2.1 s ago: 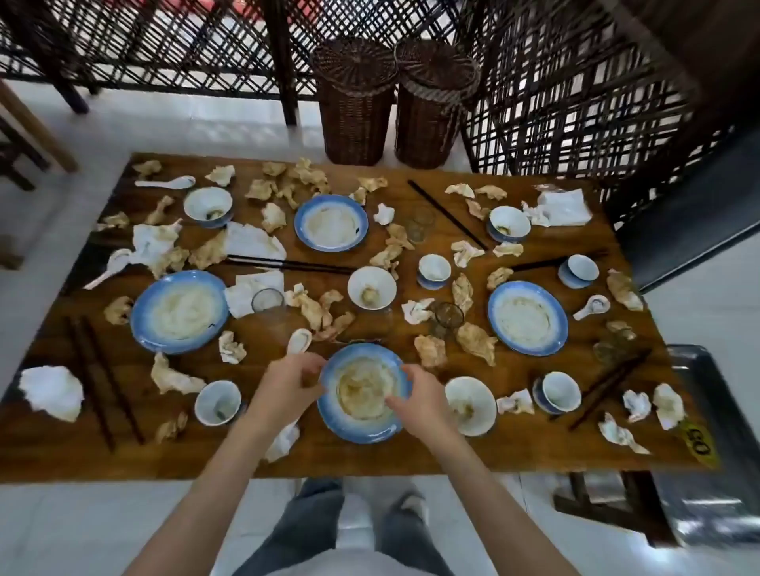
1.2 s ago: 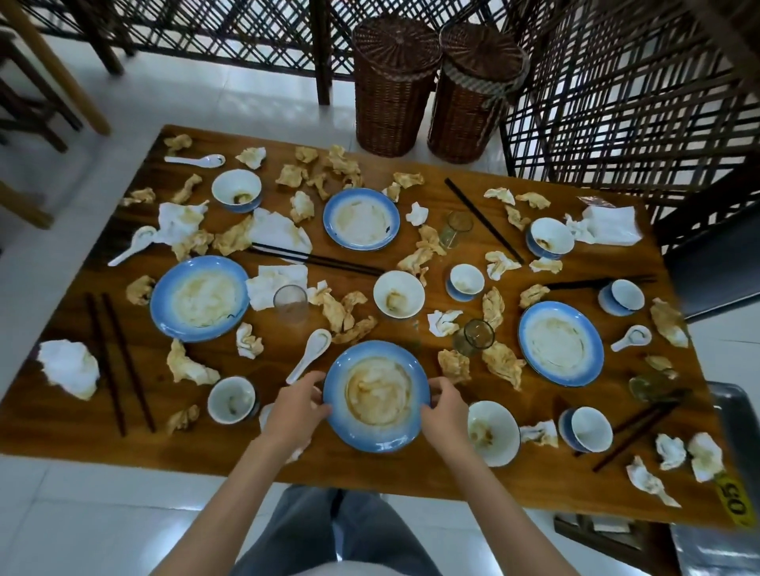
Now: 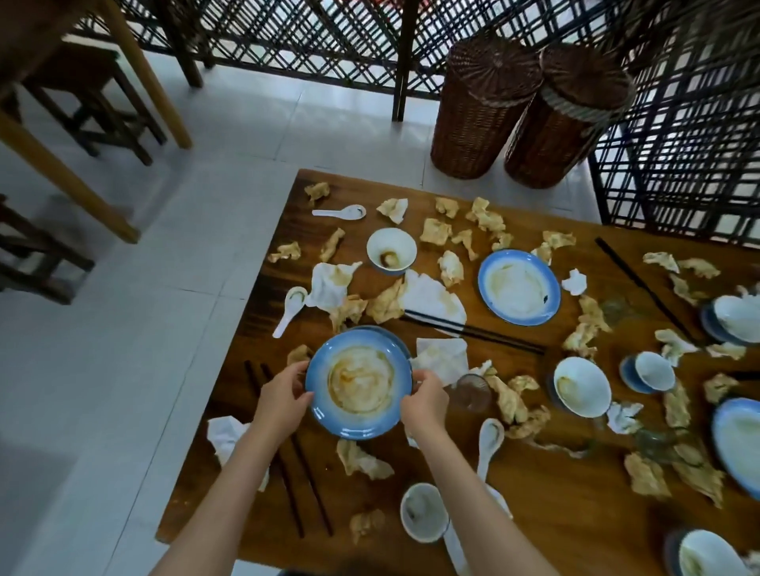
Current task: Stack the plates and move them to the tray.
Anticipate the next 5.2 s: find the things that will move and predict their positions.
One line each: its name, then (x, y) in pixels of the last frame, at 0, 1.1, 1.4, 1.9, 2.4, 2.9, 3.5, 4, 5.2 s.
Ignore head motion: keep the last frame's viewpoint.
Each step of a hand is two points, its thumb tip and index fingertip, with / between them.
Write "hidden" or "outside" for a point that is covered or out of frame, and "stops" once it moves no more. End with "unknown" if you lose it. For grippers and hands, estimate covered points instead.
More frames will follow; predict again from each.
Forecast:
blue-rimmed plate: (359, 384) (365, 372) (367, 350) (495, 283) (525, 284) (516, 287) (537, 290) (642, 371) (750, 445)
blue-rimmed plate: (386, 336) (363, 421) (361, 404) hidden hidden hidden (533, 339) (621, 426) hidden
blue-rimmed plate: (519, 287) (519, 287) (519, 287) (519, 287) hidden hidden (533, 342) (625, 432) hidden
left hand: (314, 390)/(309, 359) (324, 380)/(316, 352) (326, 358)/(320, 324) (453, 286)/(456, 269) (488, 284)/(492, 275) (479, 288)/(476, 269) (496, 300)/(486, 276) (586, 369)/(588, 347) (710, 447)/(684, 416)
right hand: (412, 388)/(408, 378) (413, 379)/(407, 367) (415, 360)/(416, 337) (545, 297)/(541, 286) (570, 296)/(563, 290) (552, 297)/(557, 291) (587, 308)/(589, 290) (694, 404)/(716, 393) outside

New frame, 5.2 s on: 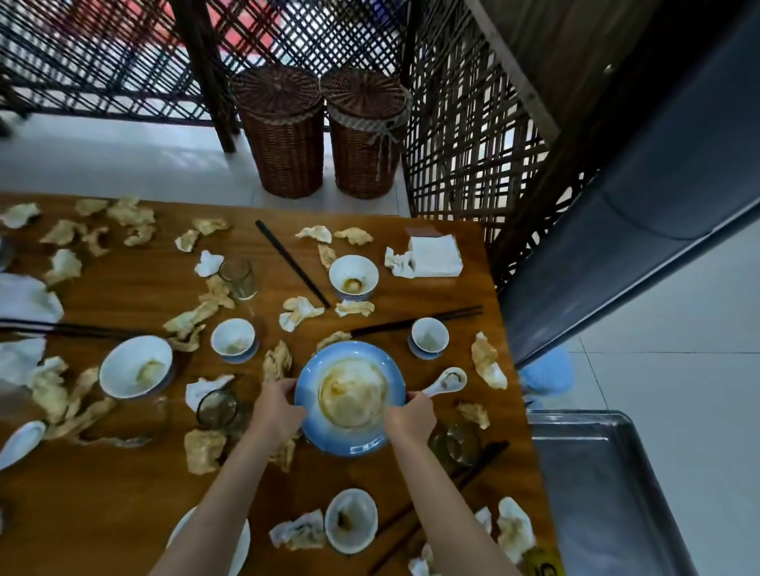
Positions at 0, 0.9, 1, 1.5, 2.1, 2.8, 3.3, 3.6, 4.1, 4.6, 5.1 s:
blue-rimmed plate: (350, 398) (349, 391) (349, 386) (461, 425) (675, 532) (636, 473) (564, 456) (554, 453) (555, 452) (574, 457) (574, 457)
blue-rimmed plate: hidden hidden hidden (462, 505) outside hidden hidden hidden hidden hidden hidden
blue-rimmed plate: hidden hidden hidden (408, 458) (550, 532) hidden hidden hidden hidden hidden hidden
blue-rimmed plate: hidden hidden hidden (465, 516) outside hidden hidden hidden hidden hidden hidden
left hand: (304, 408)/(300, 382) (300, 405)/(291, 379) (301, 400)/(293, 377) (410, 450)/(390, 428) (623, 544)/(610, 528) (603, 495)/(581, 467) (540, 473)/(526, 450) (532, 465)/(523, 445) (534, 463)/(518, 442) (598, 474)/(571, 440) outside/(684, 547)
right hand: (394, 401)/(403, 394) (388, 399)/(398, 388) (390, 392)/(396, 383) (528, 433)/(519, 406) (753, 563)/(715, 532) (687, 487)/(669, 471) (604, 470)/(590, 450) (592, 468)/(576, 446) (587, 468)/(578, 445) (635, 473)/(644, 432) outside

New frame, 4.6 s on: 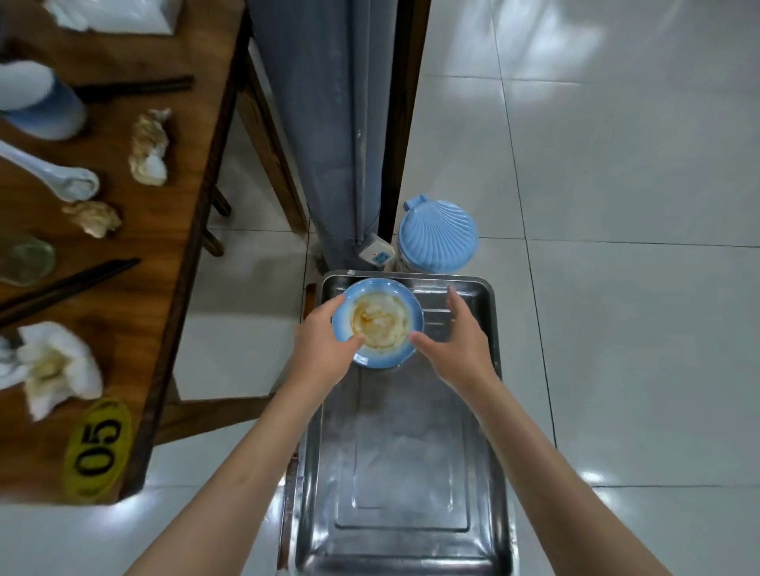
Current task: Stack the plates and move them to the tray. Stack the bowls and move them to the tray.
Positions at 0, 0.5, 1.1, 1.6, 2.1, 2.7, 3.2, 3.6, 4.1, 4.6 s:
left hand: (362, 336)/(342, 294) (299, 524)/(254, 409) unknown
right hand: (407, 335)/(450, 285) (403, 564)/(459, 413) unknown

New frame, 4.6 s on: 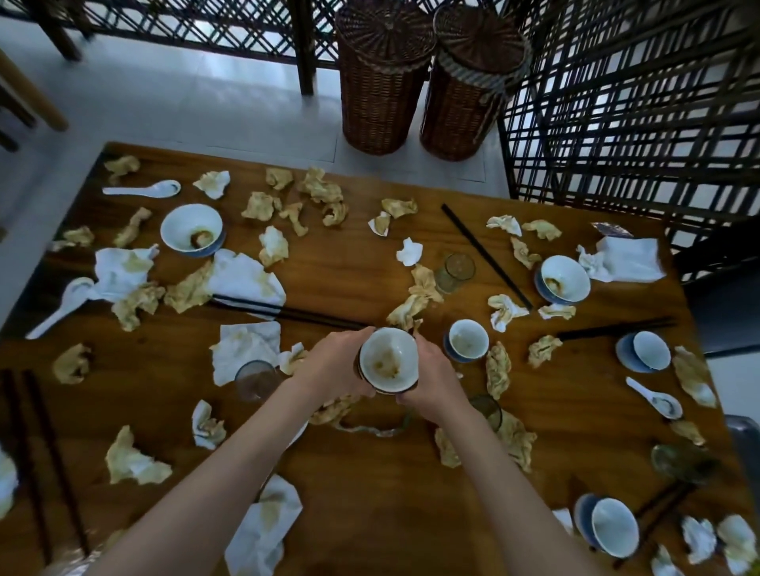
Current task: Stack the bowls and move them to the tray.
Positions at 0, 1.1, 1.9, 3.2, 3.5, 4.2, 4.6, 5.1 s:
blue and white bowl: (389, 360) (328, 387) (159, 408) (189, 215) (199, 219) (227, 223) (349, 297) (494, 323)
blue and white bowl: hidden (322, 427) (155, 457) (186, 244) (195, 249) (217, 260) (337, 340) (482, 363)
blue and white bowl: (192, 229) (192, 229) (192, 229) (191, 252) (199, 257) (219, 270) (335, 348) (474, 369)
left hand: (379, 394)/(381, 335) (314, 434)/(309, 354) (136, 471)/(135, 375) (176, 251)/(177, 195) (187, 265)/(186, 209) (214, 278)/(214, 213) (330, 365)/(334, 291) (475, 384)/(472, 299)
right hand: (391, 394)/(407, 334) (321, 434)/(351, 364) (157, 468)/(194, 381) (185, 252)/(211, 210) (191, 263)/(227, 212) (216, 276)/(250, 224) (336, 362)/(376, 292) (480, 380)/(511, 318)

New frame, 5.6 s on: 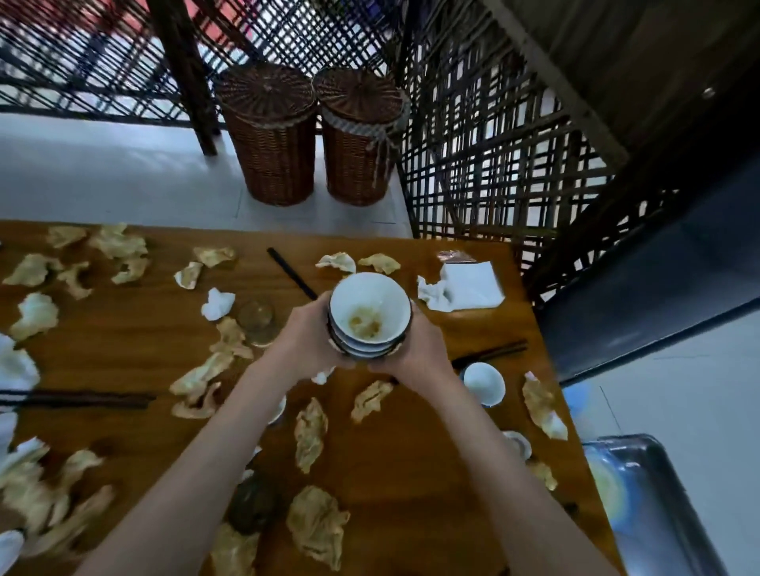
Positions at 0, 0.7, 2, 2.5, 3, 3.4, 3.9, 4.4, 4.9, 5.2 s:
blue and white bowl: (369, 309) (391, 296) (445, 339) (690, 546) outside outside (757, 478) (660, 455) (638, 455) (638, 456)
blue and white bowl: (368, 347) (392, 328) (436, 385) outside outside outside hidden hidden hidden hidden
blue and white bowl: (367, 355) (397, 328) (442, 410) outside outside outside hidden hidden hidden hidden
blue and white bowl: (386, 320) (386, 320) (429, 409) outside outside outside hidden hidden hidden hidden
left hand: (360, 363)/(347, 289) (391, 342)/(373, 285) (435, 435)/(412, 342) outside/(644, 554) outside outside outside/(736, 470) (669, 493)/(641, 451) (644, 487)/(618, 438) (637, 488)/(612, 437)
right hand: (360, 364)/(386, 303) (390, 336)/(406, 290) (438, 436)/(452, 355) outside/(679, 547) outside outside outside (670, 490)/(665, 443) (648, 487)/(644, 451) (650, 491)/(652, 442)

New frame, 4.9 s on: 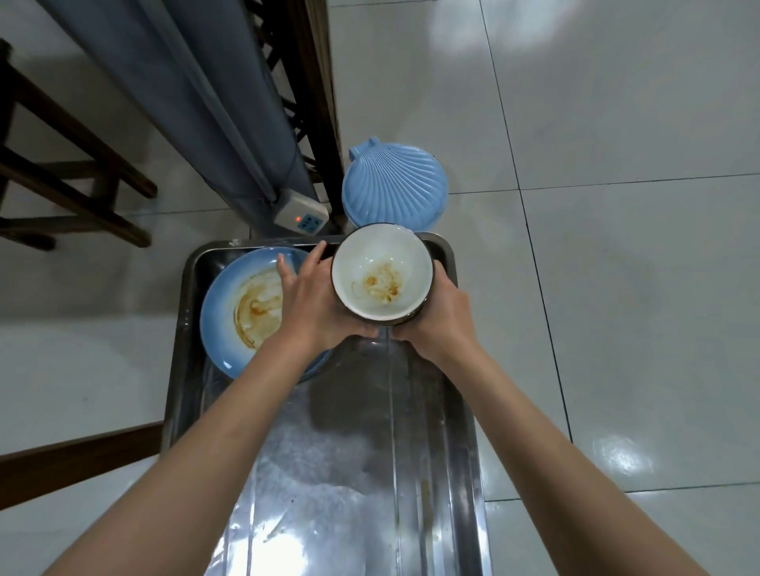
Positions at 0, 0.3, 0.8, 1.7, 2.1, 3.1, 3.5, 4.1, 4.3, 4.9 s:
left hand: (380, 327)/(351, 242) (374, 331)/(342, 241) (310, 432)/(240, 291) unknown
right hand: (386, 327)/(410, 267) (382, 333)/(429, 250) (366, 470)/(429, 294) unknown

